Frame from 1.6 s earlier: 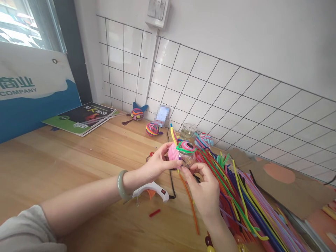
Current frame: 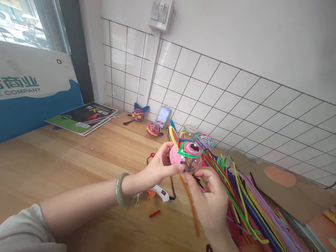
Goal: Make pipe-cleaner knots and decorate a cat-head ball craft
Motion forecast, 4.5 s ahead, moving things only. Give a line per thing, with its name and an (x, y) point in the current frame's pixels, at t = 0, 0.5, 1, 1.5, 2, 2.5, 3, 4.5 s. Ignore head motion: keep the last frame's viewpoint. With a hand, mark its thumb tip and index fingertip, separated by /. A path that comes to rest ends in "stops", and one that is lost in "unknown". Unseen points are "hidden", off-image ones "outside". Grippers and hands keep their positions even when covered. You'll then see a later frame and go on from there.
clear cat-head ball decorated with pipe cleaners: (186, 155) (186, 156) (185, 156) (179, 149) (178, 149) (179, 153) stops
long purple pipe cleaner: (200, 185) (199, 182) (199, 182) (185, 166) (186, 166) (185, 165) (185, 164) (182, 170)
left hand: (186, 167)/(181, 148) (186, 166)/(182, 147) (183, 158)/(180, 148) (175, 145)/(178, 144) (174, 143)/(182, 143) (174, 145)/(184, 146) stops
right hand: (188, 175)/(195, 178) (189, 175)/(195, 179) (188, 174)/(194, 178) (187, 170)/(190, 171) (188, 170)/(185, 171) (187, 168)/(184, 169) (187, 168)/(185, 167) (187, 172)/(180, 171)

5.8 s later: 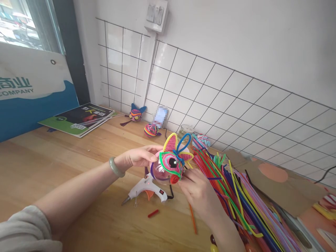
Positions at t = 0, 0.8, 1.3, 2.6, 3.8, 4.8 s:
clear cat-head ball decorated with pipe cleaners: (169, 163) (173, 151) (163, 138) (157, 135) (164, 140) (167, 143)
long purple pipe cleaner: (178, 181) (181, 165) (174, 173) (180, 170) stops
white hot glue gun: (146, 185) (146, 185) (146, 185) (144, 187) (192, 168) (193, 168)
left hand: (156, 161)/(172, 156) (165, 142)/(176, 144) (161, 136)/(162, 134) (155, 131)/(155, 130) (165, 133)/(159, 133) (166, 135)/(162, 135)
right hand: (180, 179)/(175, 184) (190, 168)/(185, 165) (177, 176)/(173, 173) (153, 186)/(153, 184) (186, 176)/(186, 180) (186, 175)/(187, 178)

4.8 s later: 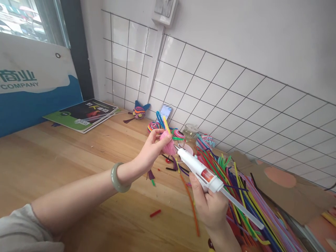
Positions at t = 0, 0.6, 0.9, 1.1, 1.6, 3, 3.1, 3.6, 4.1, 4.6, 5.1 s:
clear cat-head ball decorated with pipe cleaners: (172, 142) (172, 141) (172, 141) (173, 141) (172, 142) (172, 142) (172, 142) (168, 137) (154, 120) (165, 135) (176, 150)
long purple pipe cleaner: (185, 172) (185, 172) (185, 172) (185, 172) (185, 172) (185, 172) (185, 172) (185, 172) (185, 172) (207, 184) (202, 189)
white hot glue gun: (200, 170) (201, 170) (201, 170) (201, 170) (200, 170) (200, 170) (200, 170) (198, 169) (161, 180) (168, 185) (168, 185)
left hand: (172, 134)/(167, 134) (172, 134)/(167, 134) (172, 134)/(168, 134) (172, 134)/(168, 134) (173, 135)/(168, 134) (171, 134)/(168, 135) (171, 134)/(168, 134) (165, 129)/(163, 130) (147, 112)/(153, 111) (161, 127)/(165, 127) (173, 141)/(172, 143)
right hand: (191, 177)/(192, 180) (192, 177)/(193, 178) (192, 177)/(192, 176) (192, 177)/(192, 175) (191, 177)/(191, 172) (191, 177)/(192, 175) (191, 177)/(191, 178) (189, 176)/(187, 175) (164, 181)/(164, 188) (184, 173)/(180, 172) (194, 176)/(191, 161)

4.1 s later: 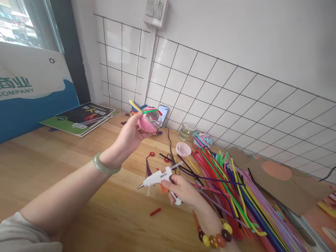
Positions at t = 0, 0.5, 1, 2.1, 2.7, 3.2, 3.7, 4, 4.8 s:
clear cat-head ball decorated with pipe cleaners: (150, 120) (162, 135) (173, 149) (179, 156) (180, 157) (181, 158) (181, 158) (178, 153) (178, 153)
long purple pipe cleaner: (204, 178) (205, 180) (196, 185) (194, 176) (190, 168) (190, 168) (190, 167) (190, 178) (194, 174)
left hand: (143, 113)/(149, 112) (157, 127)/(161, 127) (170, 140)/(168, 143) (179, 148)/(175, 148) (184, 154)/(175, 149) (183, 156)/(177, 149) (182, 155)/(177, 149) (178, 147)/(176, 146) (176, 144)/(176, 144)
right hand: (162, 180)/(163, 187) (183, 171)/(179, 171) (191, 173)/(186, 159) (187, 176)/(180, 165) (188, 175)/(181, 165) (188, 174)/(182, 165) (187, 174)/(182, 165) (185, 173)/(184, 166) (187, 174)/(180, 164)

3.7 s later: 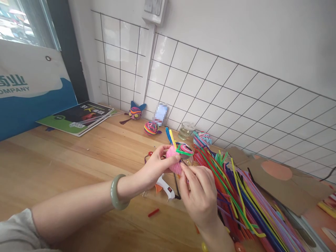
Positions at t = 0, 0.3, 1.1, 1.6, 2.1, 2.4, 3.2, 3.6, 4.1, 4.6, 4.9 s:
long purple pipe cleaner: (188, 168) (188, 179) (192, 175) (193, 175) (192, 174) (194, 175) (194, 175) (195, 176) (194, 176) (195, 179) (196, 180)
left hand: (180, 155)/(175, 149) (176, 147)/(174, 145) (174, 143)/(175, 143) (173, 143)/(179, 145) (170, 142)/(180, 149) (170, 142)/(181, 149) (170, 142)/(182, 150) (170, 141)/(183, 150) (171, 143)/(183, 151) (171, 143)/(183, 154) (170, 143)/(183, 155)

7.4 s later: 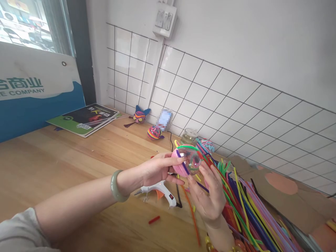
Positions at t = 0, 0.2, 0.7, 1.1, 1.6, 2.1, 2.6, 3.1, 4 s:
clear cat-head ball decorated with pipe cleaners: (186, 160) (186, 161) (183, 158) (175, 146) (178, 149) (180, 152) (178, 146) (175, 139) (176, 136)
long purple pipe cleaner: (204, 188) (203, 187) (201, 190) (193, 179) (216, 180) (214, 200) (201, 200) (200, 197) (206, 188)
white hot glue gun: (158, 188) (158, 188) (158, 188) (158, 188) (158, 188) (158, 188) (158, 188) (161, 179) (226, 184)
left hand: (184, 160)/(191, 161) (185, 162)/(190, 162) (183, 157)/(187, 160) (176, 147)/(173, 136) (179, 150)/(177, 138) (179, 154)/(177, 140) (175, 151)/(174, 129) (168, 143)/(171, 121) (166, 134)/(171, 123)
right hand: (191, 179)/(187, 178) (190, 179)/(186, 178) (191, 178)/(191, 168) (187, 186)/(182, 181) (192, 174)/(191, 167) (191, 184)/(188, 181) (188, 176)/(187, 169) (166, 183)/(165, 186) (212, 189)/(204, 197)

